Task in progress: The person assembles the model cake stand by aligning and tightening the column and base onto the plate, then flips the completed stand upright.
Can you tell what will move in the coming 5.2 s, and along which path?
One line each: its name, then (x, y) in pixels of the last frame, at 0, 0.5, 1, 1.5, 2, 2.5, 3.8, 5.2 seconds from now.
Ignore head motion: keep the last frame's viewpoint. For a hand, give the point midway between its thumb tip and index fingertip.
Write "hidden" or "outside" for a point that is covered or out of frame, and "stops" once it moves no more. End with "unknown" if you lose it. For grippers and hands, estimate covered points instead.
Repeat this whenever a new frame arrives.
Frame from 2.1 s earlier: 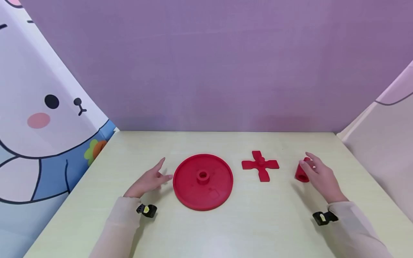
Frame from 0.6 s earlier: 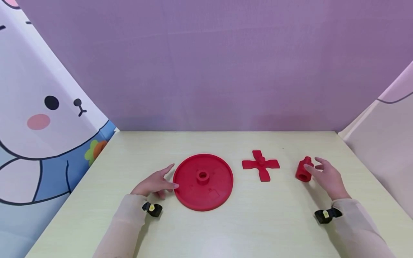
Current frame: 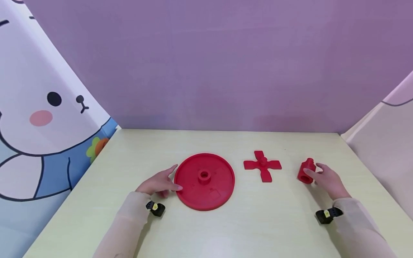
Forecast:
red cylindrical column: (307, 171) (305, 171) (298, 167) (298, 168) (289, 162) (277, 166) (243, 173) (218, 171)
right hand: (312, 166) (307, 167) (303, 172) (302, 168) (294, 162) (281, 166) (246, 172) (222, 169)

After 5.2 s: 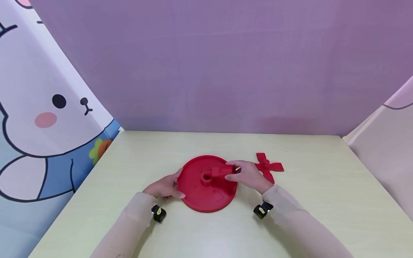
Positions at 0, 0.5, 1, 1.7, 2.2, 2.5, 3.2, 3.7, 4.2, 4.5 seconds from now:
red cylindrical column: (221, 173) (219, 172) (217, 170) (212, 169) (209, 170) stops
right hand: (224, 171) (222, 169) (218, 166) (209, 162) (204, 164) (203, 162) (209, 161) (207, 160) stops

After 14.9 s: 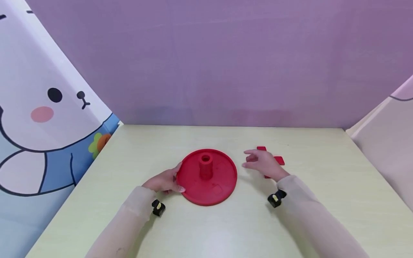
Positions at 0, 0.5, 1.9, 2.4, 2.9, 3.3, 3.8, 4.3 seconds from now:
red cross-shaped base: (265, 161) (265, 161) (265, 162) (265, 161) (263, 159) (262, 158) (255, 155) (242, 152)
right hand: (242, 159) (269, 157) (272, 166) (274, 167) (269, 160) (270, 158) (264, 154) (250, 153)

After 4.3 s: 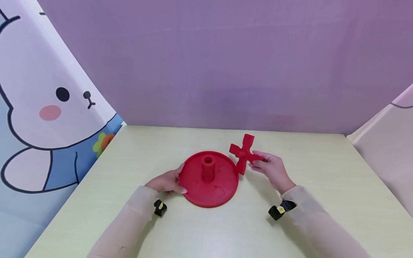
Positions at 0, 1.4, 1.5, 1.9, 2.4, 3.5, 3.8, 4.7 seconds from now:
red cross-shaped base: (245, 155) (214, 149) (213, 149) (211, 151) (210, 153) (209, 154) stops
right hand: (252, 156) (220, 152) (221, 151) (221, 153) (218, 157) (214, 167) (211, 168) (213, 157)

